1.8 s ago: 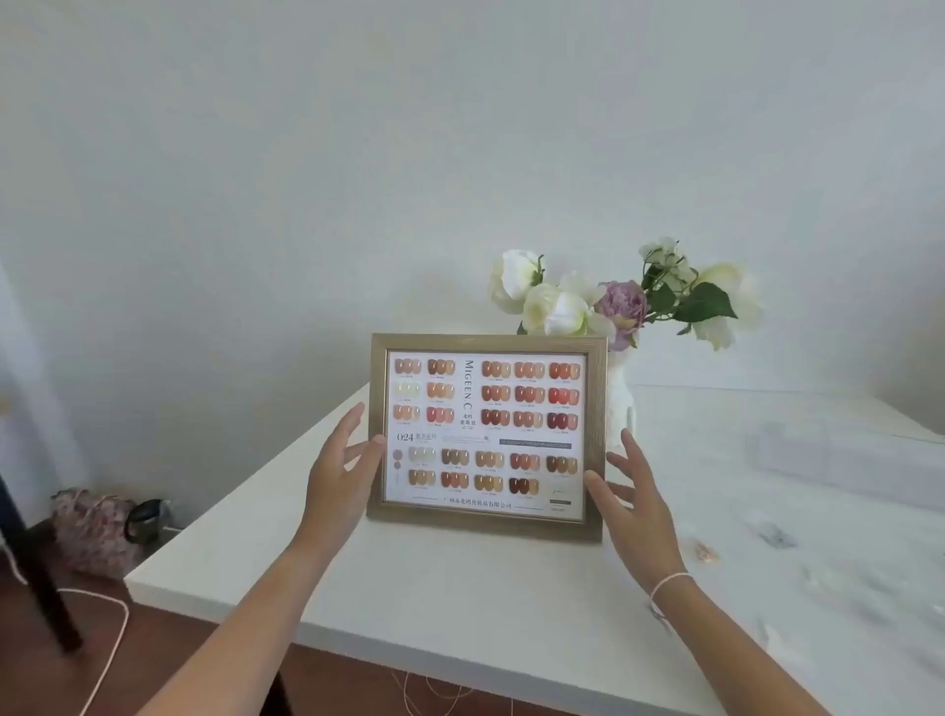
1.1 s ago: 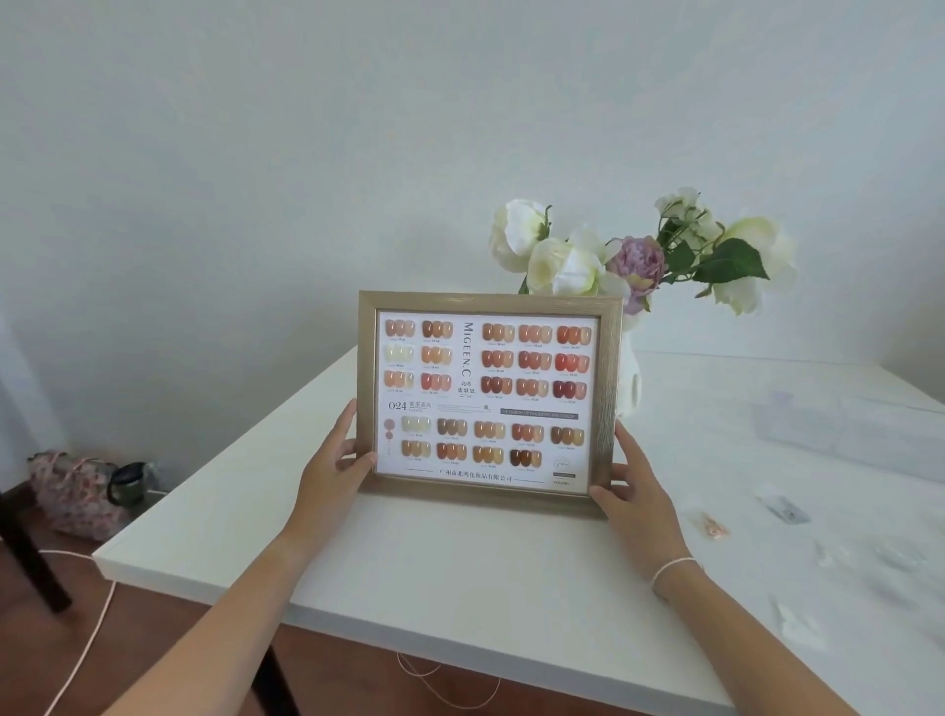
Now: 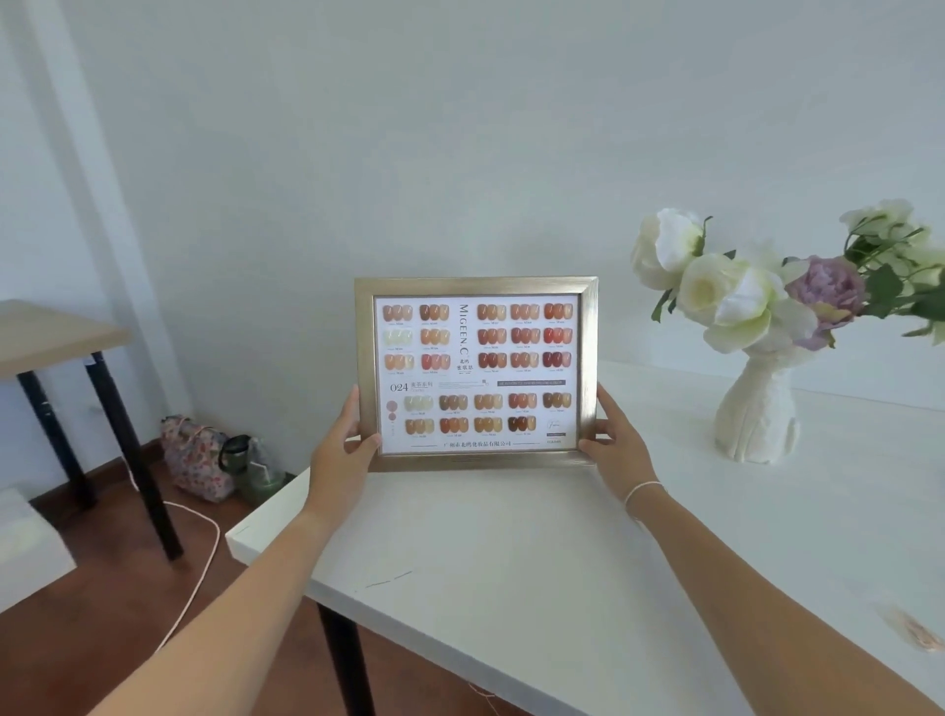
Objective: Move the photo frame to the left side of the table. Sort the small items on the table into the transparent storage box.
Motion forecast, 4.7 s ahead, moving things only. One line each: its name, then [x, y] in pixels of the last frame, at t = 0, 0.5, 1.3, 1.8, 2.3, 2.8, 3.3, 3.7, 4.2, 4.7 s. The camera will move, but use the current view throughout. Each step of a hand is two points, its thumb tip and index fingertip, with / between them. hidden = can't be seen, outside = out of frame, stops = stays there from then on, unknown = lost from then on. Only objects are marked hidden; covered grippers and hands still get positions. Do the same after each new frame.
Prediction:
gold photo frame with nail color chart: [477, 373] [495, 361] [505, 356] [512, 352] [513, 352] [499, 348] stops
left hand: [376, 439]/[356, 384] [407, 415]/[391, 367] [421, 406]/[425, 379] [431, 398]/[438, 372] [430, 400]/[438, 370] [426, 411]/[413, 388] [514, 450]/[504, 418] [677, 479]/[666, 444] [886, 566]/[886, 532] [933, 629]/[939, 604]
right hand: [585, 442]/[590, 380] [592, 419]/[595, 363] [595, 409]/[594, 389] [602, 402]/[602, 383] [603, 403]/[605, 383] [627, 422]/[633, 399] [685, 467]/[687, 439] [883, 512]/[878, 479] outside outside

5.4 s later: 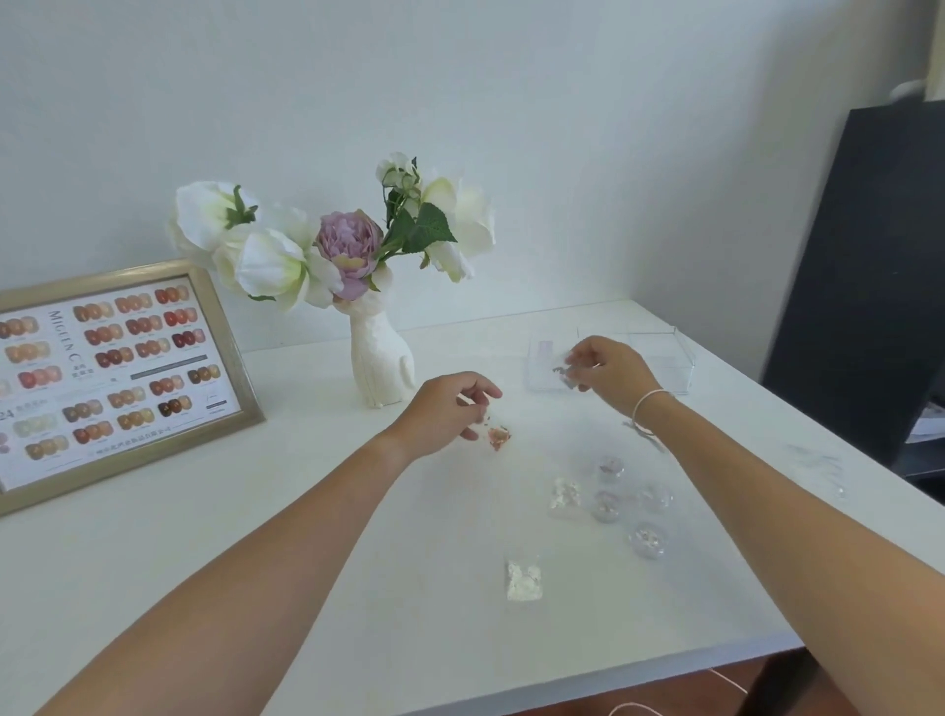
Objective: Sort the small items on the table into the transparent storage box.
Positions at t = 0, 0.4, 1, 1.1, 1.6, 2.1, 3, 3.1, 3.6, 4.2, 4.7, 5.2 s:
tiny bag of orange-gold decorations: [498, 435] [515, 379] [535, 341] [537, 340] [550, 358] [547, 378] stops
tiny bag of dark silver decorations: [567, 372] [567, 330] [561, 381] [561, 381] [561, 381] [561, 381] hidden hidden hidden hidden hidden hidden
tiny bag of shiny white flakes: [523, 580] [523, 580] [523, 580] [523, 580] [523, 580] [523, 580] [527, 576] [528, 577] [520, 565] [516, 559] [516, 426] [527, 349]
tiny bag of shiny white flakes: [565, 495] [565, 495] [565, 495] [565, 495] [565, 495] [565, 495] [570, 498] [569, 499] [558, 469] [554, 395] [563, 337] [560, 343]
left hand: [475, 411]/[501, 401] [499, 358]/[515, 354] [526, 314]/[535, 313] [529, 314]/[539, 314] [544, 322]/[554, 318] [520, 358]/[535, 346] [528, 592]/[536, 545] [524, 592]/[533, 548] [521, 548]/[524, 538] [518, 548]/[513, 547] [513, 414]/[519, 405] [517, 335]/[526, 329]
right hand: [572, 374]/[569, 366] [574, 315]/[573, 321] [572, 330]/[560, 338] [575, 329]/[564, 338] [596, 340]/[587, 346] [583, 374]/[576, 381] [555, 521]/[551, 486] [554, 515]/[551, 489] [554, 462]/[552, 467] [564, 379]/[560, 392] [576, 322]/[572, 329] [574, 323]/[562, 327]

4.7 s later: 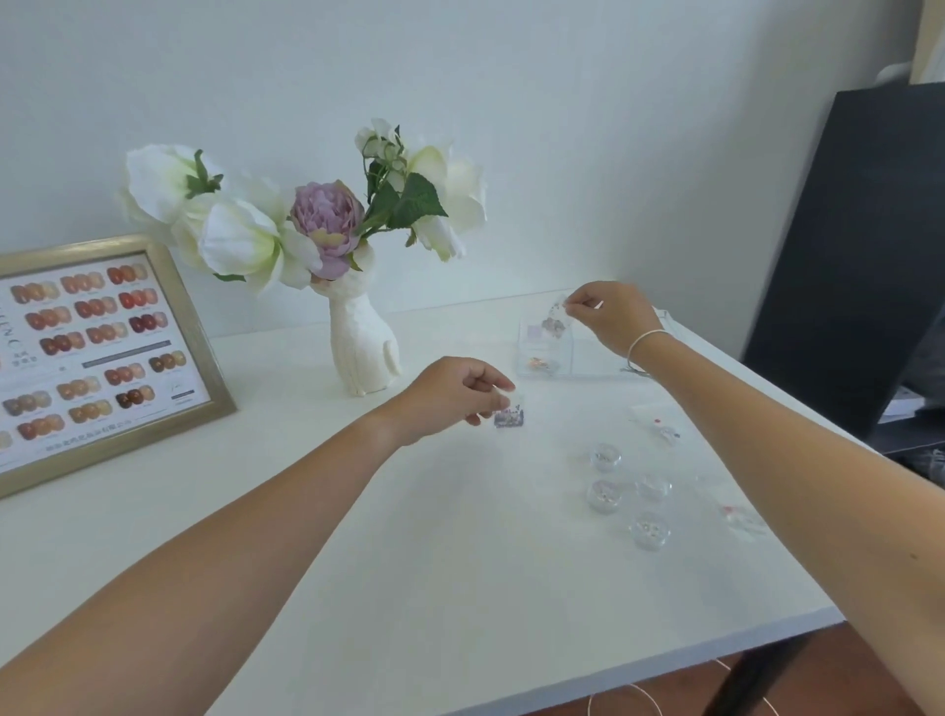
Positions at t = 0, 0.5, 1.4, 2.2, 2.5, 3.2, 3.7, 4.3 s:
tiny bag of shiny white flakes: [509, 413] [517, 335] [538, 345] hidden hidden hidden hidden hidden
tiny bag of shiny white flakes: [555, 320] [550, 327] [554, 359] hidden hidden hidden hidden hidden
small round clear jar: [604, 495] [604, 495] [604, 495] [604, 495] [607, 496] [589, 417] [593, 316] [581, 342]
small round clear jar: [653, 487] [653, 487] [653, 487] [653, 487] [653, 482] [646, 442] [644, 324] [632, 320]
left hand: [506, 402]/[512, 392] [507, 318]/[517, 312] [524, 321]/[530, 312] [597, 468]/[607, 460] [618, 512]/[622, 490] [599, 423]/[601, 419] [603, 318]/[601, 314] [584, 337]/[587, 335]
right hand: [570, 304]/[564, 312] [565, 306]/[553, 310] [607, 330]/[591, 331] [644, 453]/[636, 445] [653, 492]/[644, 474] [651, 449]/[651, 443] [648, 321]/[652, 319] [631, 318]/[636, 315]

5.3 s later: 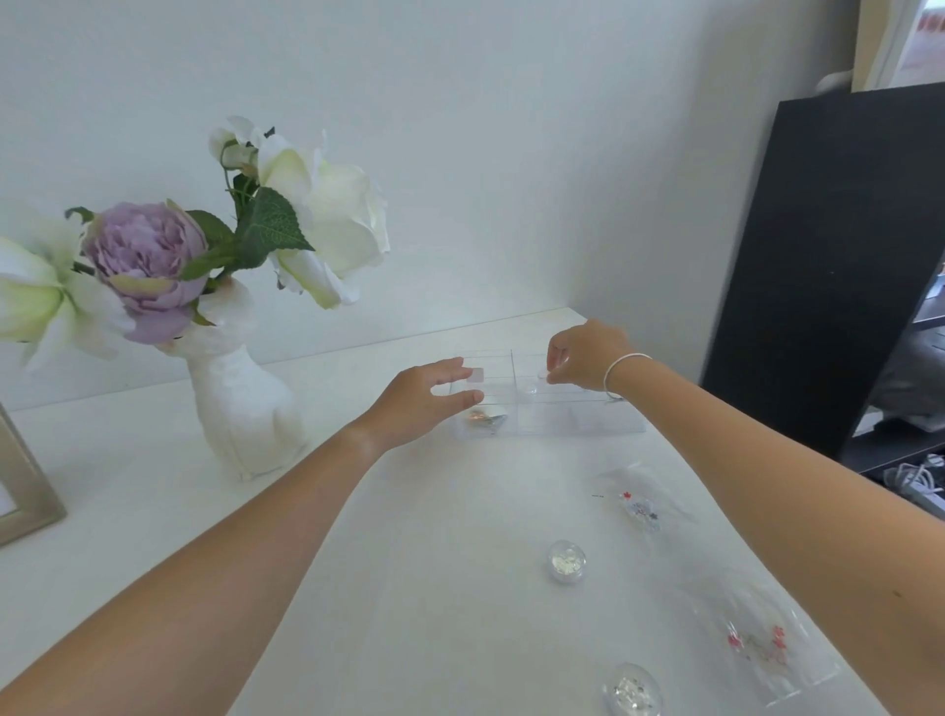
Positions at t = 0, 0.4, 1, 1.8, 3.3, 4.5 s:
small round clear jar: [565, 561] [565, 561] [565, 561] [567, 558] [538, 384] [528, 415]
small round clear jar: [633, 692] [633, 692] [633, 692] [621, 679] [584, 353] [554, 388]
left hand: [481, 392]/[479, 367] [478, 396]/[475, 371] [473, 398]/[471, 374] [570, 587]/[579, 551] [537, 383]/[539, 382] [485, 385]/[480, 372]
right hand: [550, 370]/[553, 371] [553, 376]/[558, 371] [571, 379]/[566, 385] outside/[592, 685] [582, 349]/[574, 345] [552, 393]/[549, 384]

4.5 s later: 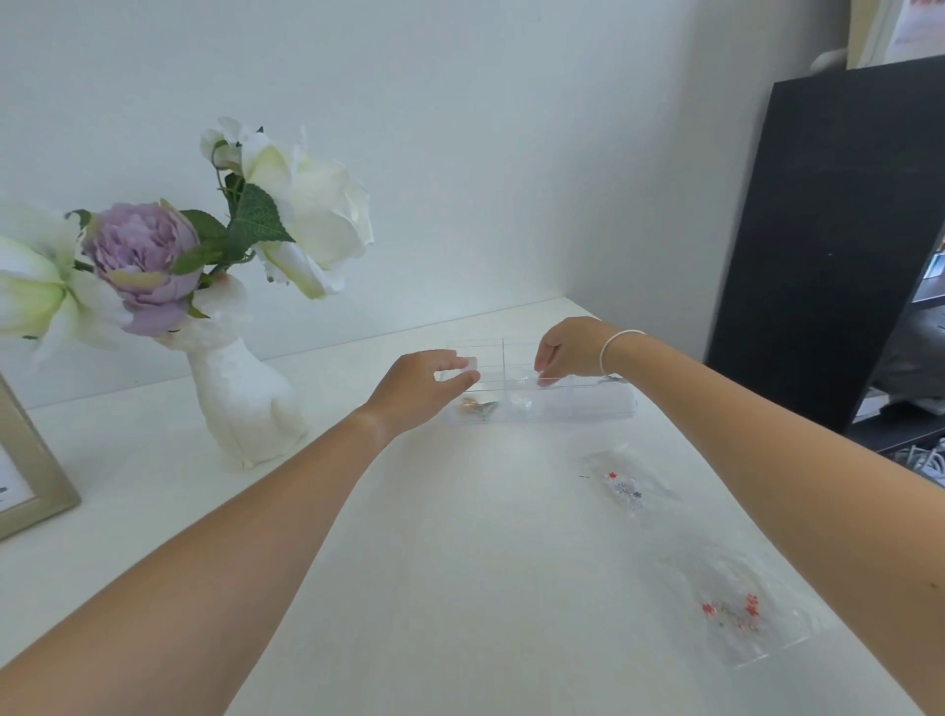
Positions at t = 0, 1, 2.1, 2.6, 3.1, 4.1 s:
clear bag of red and blue charms: [623, 484] [623, 484] [613, 474] [573, 338] [592, 356] [600, 403]
clear bag of pale silver charms: [793, 531] [793, 531] [759, 496] [692, 368] [664, 322] [604, 369]
left hand: [475, 372]/[471, 361] [477, 389]/[472, 364] [596, 443]/[596, 423] [542, 301]/[560, 286] [571, 309]/[588, 306] [455, 370]/[456, 356]
right hand: [541, 379]/[539, 370] [634, 410]/[622, 405] [723, 467]/[710, 437] [685, 356]/[665, 333] [672, 317]/[658, 287] [598, 339]/[581, 330]

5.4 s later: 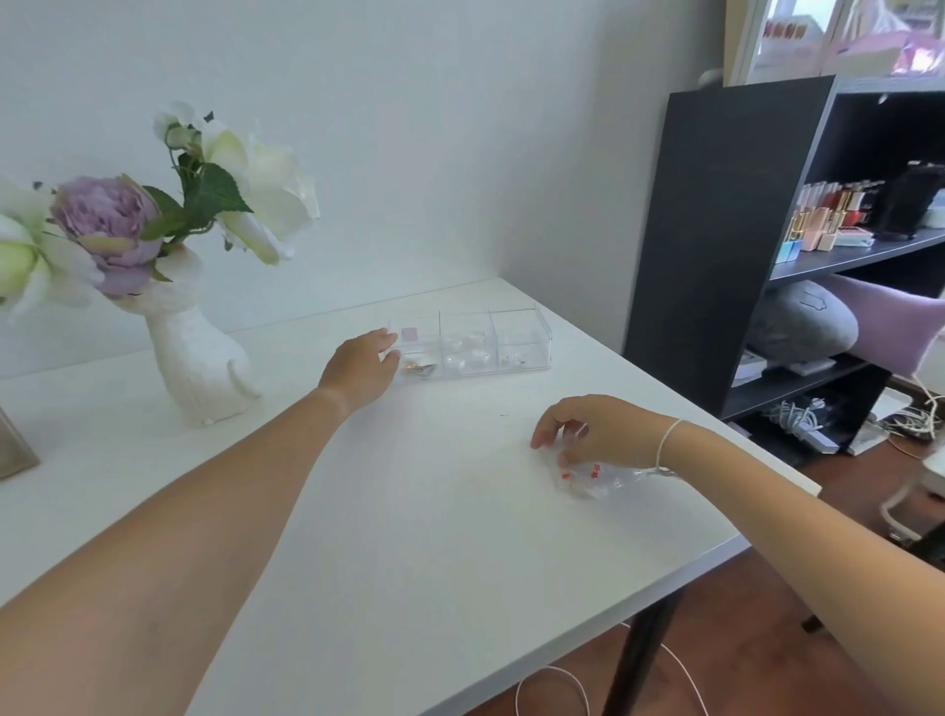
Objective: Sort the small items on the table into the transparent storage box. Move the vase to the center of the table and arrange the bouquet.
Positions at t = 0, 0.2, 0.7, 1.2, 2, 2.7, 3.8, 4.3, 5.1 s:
transparent divided storage box: [470, 344] [470, 344] [470, 344] [470, 344] [472, 344] [440, 325] [436, 317] stops
larger clear bag of red charms: [588, 468] [567, 438] [530, 305] [518, 344] [515, 347] hidden hidden hidden hidden
left hand: [392, 353]/[392, 337] [390, 350]/[393, 337] [390, 347]/[396, 337] [392, 348]/[396, 334] [409, 356]/[382, 327] [386, 343]/[378, 321] [375, 350]/[349, 326] [325, 408]/[306, 375] [163, 428]/[138, 397]
right hand: [562, 460]/[536, 453] [550, 418]/[526, 404] [529, 281]/[521, 274] [505, 315]/[497, 313] [523, 322]/[547, 307] [495, 330]/[503, 294] [504, 326]/[512, 294] [468, 366]/[470, 331] [254, 411]/[275, 367]

